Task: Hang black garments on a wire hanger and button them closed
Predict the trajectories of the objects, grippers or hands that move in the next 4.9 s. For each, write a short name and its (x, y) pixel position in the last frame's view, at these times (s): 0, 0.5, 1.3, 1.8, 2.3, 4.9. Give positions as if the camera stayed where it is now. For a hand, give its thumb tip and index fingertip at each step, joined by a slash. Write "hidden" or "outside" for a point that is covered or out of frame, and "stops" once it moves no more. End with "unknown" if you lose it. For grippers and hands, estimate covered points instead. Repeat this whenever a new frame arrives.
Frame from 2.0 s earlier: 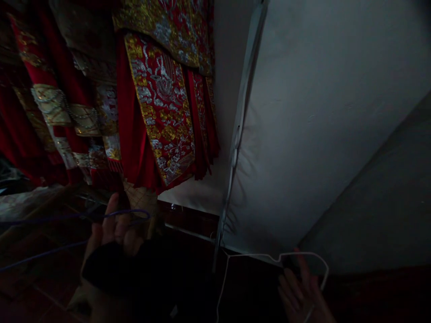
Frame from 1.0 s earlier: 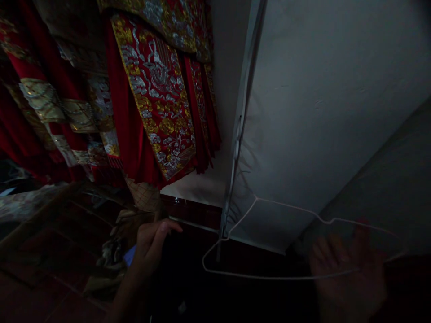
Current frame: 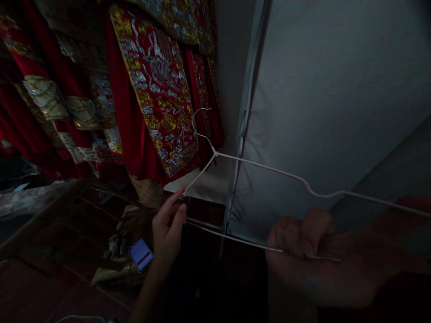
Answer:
pale pink wire hanger: (256, 199) (264, 200) (255, 211) (254, 203) (247, 178) (219, 187)
black short-sleeved garment: (199, 274) (201, 274) (191, 263) (200, 259) (201, 253) (222, 253)
left hand: (182, 205)/(179, 188) (187, 211)/(187, 192) (151, 158)/(156, 178) (219, 169)/(221, 168) (215, 184)/(209, 189) (191, 197)/(190, 199)
right hand: outside/(411, 203) outside (355, 223)/(350, 196) (310, 209)/(307, 199) (254, 221)/(249, 210) (265, 199)/(250, 205)

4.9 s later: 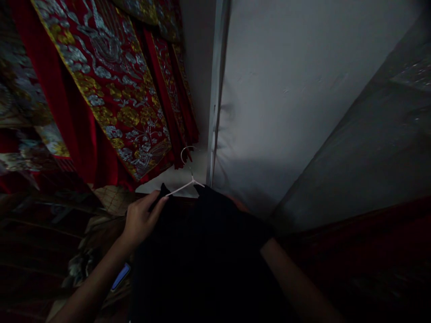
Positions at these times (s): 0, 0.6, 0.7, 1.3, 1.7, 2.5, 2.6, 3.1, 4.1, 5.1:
pale pink wire hanger: (193, 185) (182, 175) (174, 181) (187, 187) (240, 135) (220, 145) stops
black short-sleeved garment: (199, 251) (191, 256) (186, 257) (203, 254) (224, 214) (200, 210) (199, 211) (200, 209) (218, 208) (208, 204)
left hand: (164, 200)/(163, 202) (182, 180)/(184, 176) (182, 183)/(182, 190) (171, 165)/(186, 181) (175, 182)/(186, 183) (184, 211)/(182, 208) (182, 214)/(181, 211) (177, 214)/(177, 212) (225, 235)/(226, 242) (203, 149)/(202, 149)
right hand: (236, 191)/(224, 198) (231, 252)/(225, 234) outside/(196, 271) (259, 188)/(255, 192) (302, 147)/(292, 149) (213, 211)/(212, 217) (207, 212)/(206, 220) (209, 221)/(209, 227) (231, 179)/(232, 187) (219, 179)/(220, 188)

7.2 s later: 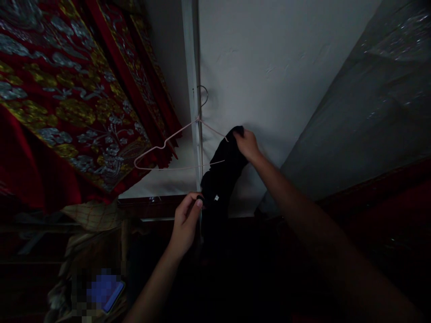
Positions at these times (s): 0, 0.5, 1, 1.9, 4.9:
pale pink wire hanger: (195, 145) (195, 145) (195, 145) (195, 145) (222, 96)
black short-sleeved garment: (219, 206) (219, 236) (205, 253) (188, 235) (232, 196)
left hand: (201, 199)/(204, 206) (195, 200)/(197, 204) (207, 216)/(200, 189) (158, 225)/(162, 227) (163, 116)/(164, 103)
right hand: (235, 134)/(232, 135) (232, 188)/(235, 191) (195, 191)/(190, 208) (217, 168)/(211, 169) (287, 135)/(281, 146)

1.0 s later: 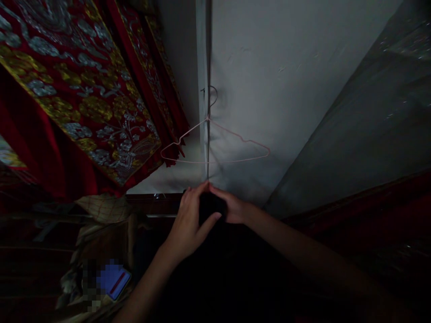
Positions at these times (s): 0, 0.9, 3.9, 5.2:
pale pink wire hanger: (212, 144) (212, 144) (233, 94) (184, 121)
black short-sleeved garment: (212, 247) (195, 230) (241, 193) (205, 204)
left hand: (215, 212)/(208, 185) (166, 218)/(170, 221) (176, 112)/(177, 100) (153, 153)/(152, 146)
right hand: (203, 187)/(197, 204) (224, 166)/(218, 167) (299, 134)/(292, 145) (245, 117)/(245, 127)

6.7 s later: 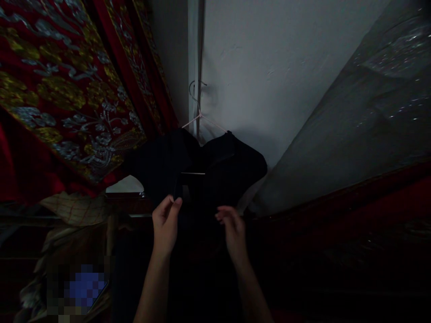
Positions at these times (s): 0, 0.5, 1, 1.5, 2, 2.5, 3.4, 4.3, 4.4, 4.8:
black short-sleeved garment: (201, 211) (197, 204) (203, 202) (199, 206) (208, 214) (204, 214) (203, 209) (206, 216) (208, 216) (205, 211)
left hand: (180, 198)/(179, 210) (197, 217)/(197, 216) (199, 230)/(200, 236) (216, 226)/(214, 235) (208, 155)/(211, 144) (205, 162)/(206, 163) (204, 159)/(204, 159) (213, 150)/(213, 152) (215, 148)/(215, 150) (212, 151)/(211, 152)
right hand: (225, 211)/(222, 211) (204, 221)/(204, 230) (200, 222)/(197, 235) (214, 140)/(212, 148) (217, 151)/(212, 163) (212, 162)/(209, 172) (209, 159)/(207, 170) (218, 153)/(215, 163) (221, 150)/(217, 159) (215, 153)/(216, 165)

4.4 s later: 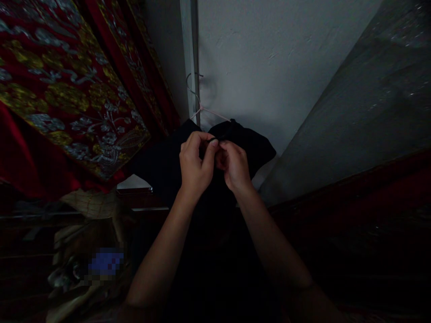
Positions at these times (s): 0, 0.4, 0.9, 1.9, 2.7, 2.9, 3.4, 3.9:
black short-sleeved garment: (210, 206) (208, 202) (208, 200) (192, 200) (192, 206) (201, 210) (224, 222) (213, 216)
left hand: (215, 141)/(214, 143) (212, 145)/(211, 145) (213, 144)/(211, 145) (125, 143)/(125, 148) (158, 176)/(159, 175) (177, 186)/(178, 184) (234, 224)/(239, 212) (198, 222)/(196, 211)
right hand: (221, 143)/(218, 152) (215, 147)/(217, 158) (222, 145)/(220, 156) (223, 197)/(225, 209) (196, 219)/(197, 229) (220, 219)/(221, 229) (231, 179)/(240, 162) (229, 146)/(228, 148)

